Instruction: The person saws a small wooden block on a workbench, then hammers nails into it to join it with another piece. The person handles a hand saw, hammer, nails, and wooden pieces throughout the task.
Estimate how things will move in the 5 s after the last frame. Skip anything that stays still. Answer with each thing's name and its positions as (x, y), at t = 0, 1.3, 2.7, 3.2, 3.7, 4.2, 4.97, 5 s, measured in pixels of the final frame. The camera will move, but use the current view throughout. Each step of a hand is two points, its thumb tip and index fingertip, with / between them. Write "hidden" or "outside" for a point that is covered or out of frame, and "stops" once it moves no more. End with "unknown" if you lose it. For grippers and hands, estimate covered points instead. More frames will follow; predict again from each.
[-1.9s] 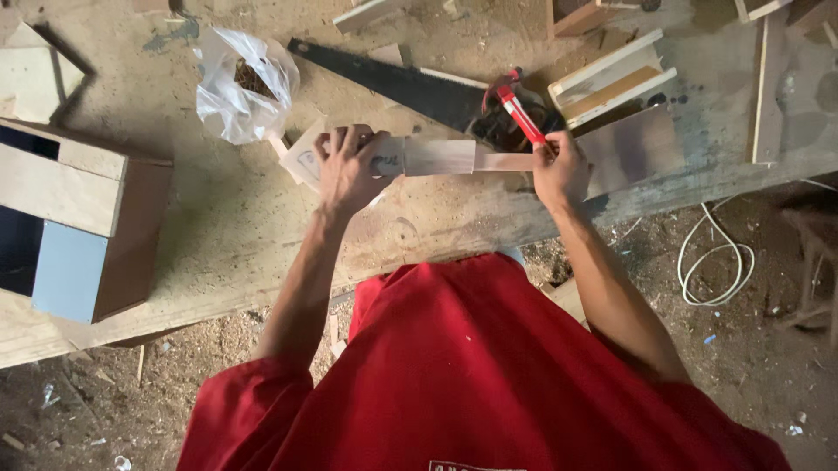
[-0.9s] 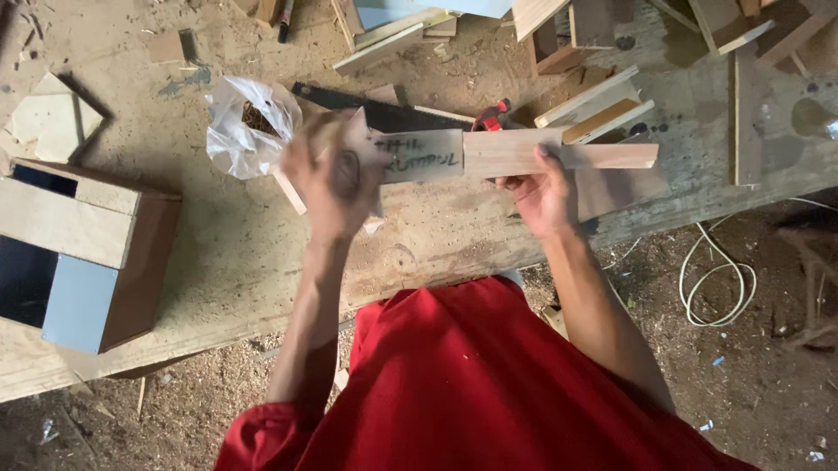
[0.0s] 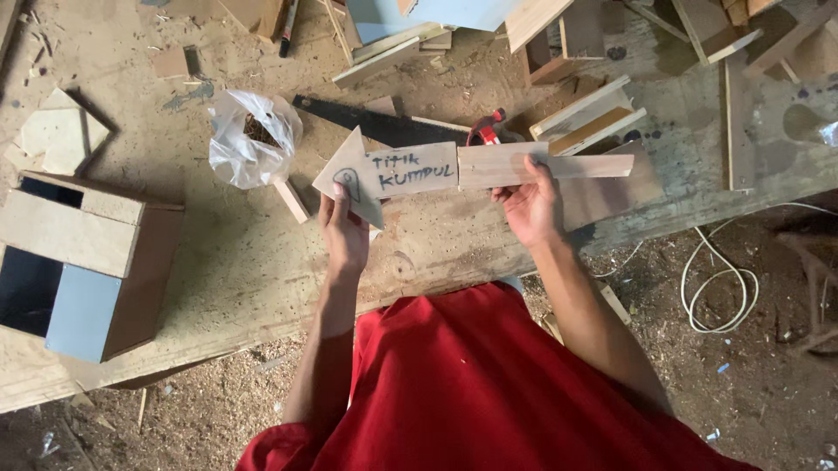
wooden arrow sign with handle: (465, 167) (440, 187) (404, 220) (407, 219) (413, 219) (419, 218) (425, 234) (423, 233)
red claw hammer: (495, 141) (495, 141) (512, 168) (508, 176) (501, 198) (477, 214) (484, 197) (483, 195)
left hand: (336, 187)/(346, 174) (400, 211)/(419, 197) (379, 210)/(374, 208) (399, 222)/(391, 215) (407, 229)/(415, 252) (430, 239)/(419, 202) (427, 245)/(411, 218) (428, 245)/(410, 218)
right hand: (533, 162)/(514, 163) (510, 171)/(487, 178) (516, 206)/(529, 185) (510, 196)/(521, 192) (496, 225)/(509, 227) (483, 226)/(491, 220) (481, 206)/(496, 197) (480, 205)/(496, 196)

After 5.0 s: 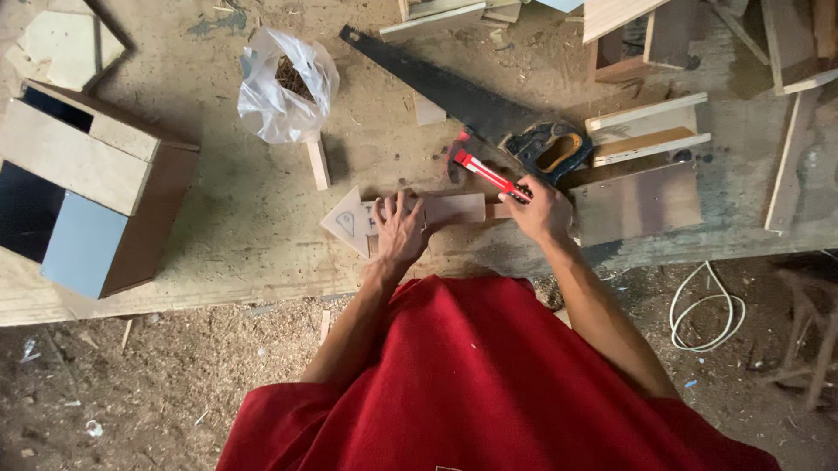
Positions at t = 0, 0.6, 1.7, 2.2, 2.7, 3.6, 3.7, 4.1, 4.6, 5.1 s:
wooden arrow sign with handle: (431, 211) (421, 216) (402, 221) stops
plastic bag of nails: (288, 86) (288, 86) (266, 92) (372, 158) (401, 155) (401, 161) (402, 160) (386, 161) (399, 155) (390, 174)
left hand: (436, 227)/(421, 196) (412, 233)/(410, 202) (292, 140)/(295, 124) (367, 181)/(372, 202) (404, 181)/(399, 174) (406, 184)/(399, 179) (406, 183)/(398, 175) (383, 160)/(379, 164) (387, 171)/(390, 172) (330, 171)/(324, 178)
right hand: (500, 197)/(518, 190) (484, 176)/(487, 166) (328, 110)/(335, 121) (440, 151)/(440, 158) (421, 171)/(413, 166) (432, 165)/(431, 169) (429, 162)/(429, 166) (409, 162)/(406, 158) (418, 161)/(416, 165) (440, 220)/(446, 211)

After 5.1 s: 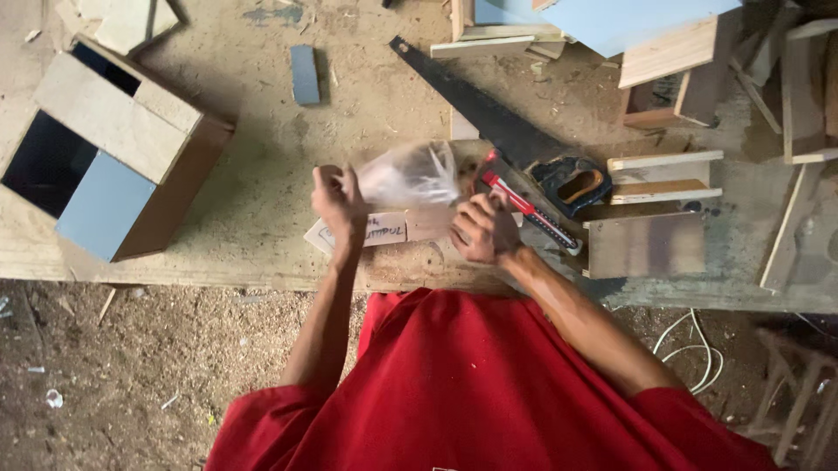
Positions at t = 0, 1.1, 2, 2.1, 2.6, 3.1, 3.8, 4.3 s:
wooden arrow sign with handle: (410, 226) (444, 221) (464, 207) (466, 196) (456, 203) (441, 195) stops
red claw hammer: (525, 208) (525, 208) (525, 208) (527, 180) (540, 166) stops
plastic bag of nails: (411, 177) (343, 168) (278, 138) (282, 145) stops
hand saw with black and orange handle: (500, 128) (500, 128) (500, 128) (501, 115) (518, 112) stops
rectangular brown plywood panel: (646, 245) (646, 245) (646, 245) (643, 233) (634, 224) stops
U-shaped wooden channel: (664, 177) (664, 177) (664, 177) (670, 174) (683, 178) stops
left hand: (350, 165)/(343, 171) (289, 139)/(292, 156) (253, 159)/(243, 170) (322, 167)/(310, 168) (451, 191)/(453, 175) (474, 196)/(473, 172) (459, 191)/(469, 183) (452, 216)/(459, 211)
right hand: (450, 228)/(458, 221) (485, 243)/(489, 206) (496, 231)/(511, 202) (497, 221)/(514, 189) (492, 224)/(500, 187) (518, 194)/(531, 164) (531, 194)/(545, 165) (532, 195)/(543, 167)

